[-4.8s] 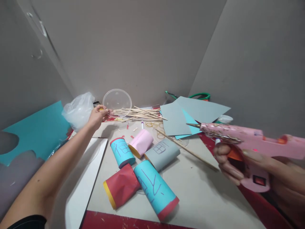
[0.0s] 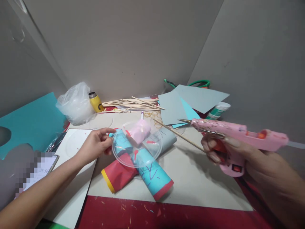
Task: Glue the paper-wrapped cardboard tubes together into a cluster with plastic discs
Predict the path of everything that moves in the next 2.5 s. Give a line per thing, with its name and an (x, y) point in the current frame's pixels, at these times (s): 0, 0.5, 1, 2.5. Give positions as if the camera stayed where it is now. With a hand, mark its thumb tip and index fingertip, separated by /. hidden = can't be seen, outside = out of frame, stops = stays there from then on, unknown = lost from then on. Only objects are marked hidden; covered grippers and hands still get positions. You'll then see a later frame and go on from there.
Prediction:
pink hot glue gun: (234, 140) hidden hidden (182, 155)
clear plastic disc: (137, 144) (100, 134) stops
left hand: (114, 141)/(117, 135) (91, 138)/(89, 134) (103, 145)/(106, 142) (140, 170)/(146, 166)

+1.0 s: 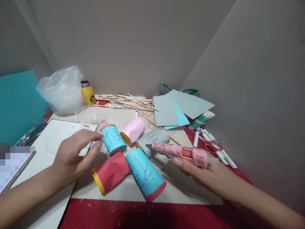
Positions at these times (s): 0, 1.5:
left hand: (97, 142)/(101, 138) (137, 171)/(143, 166)

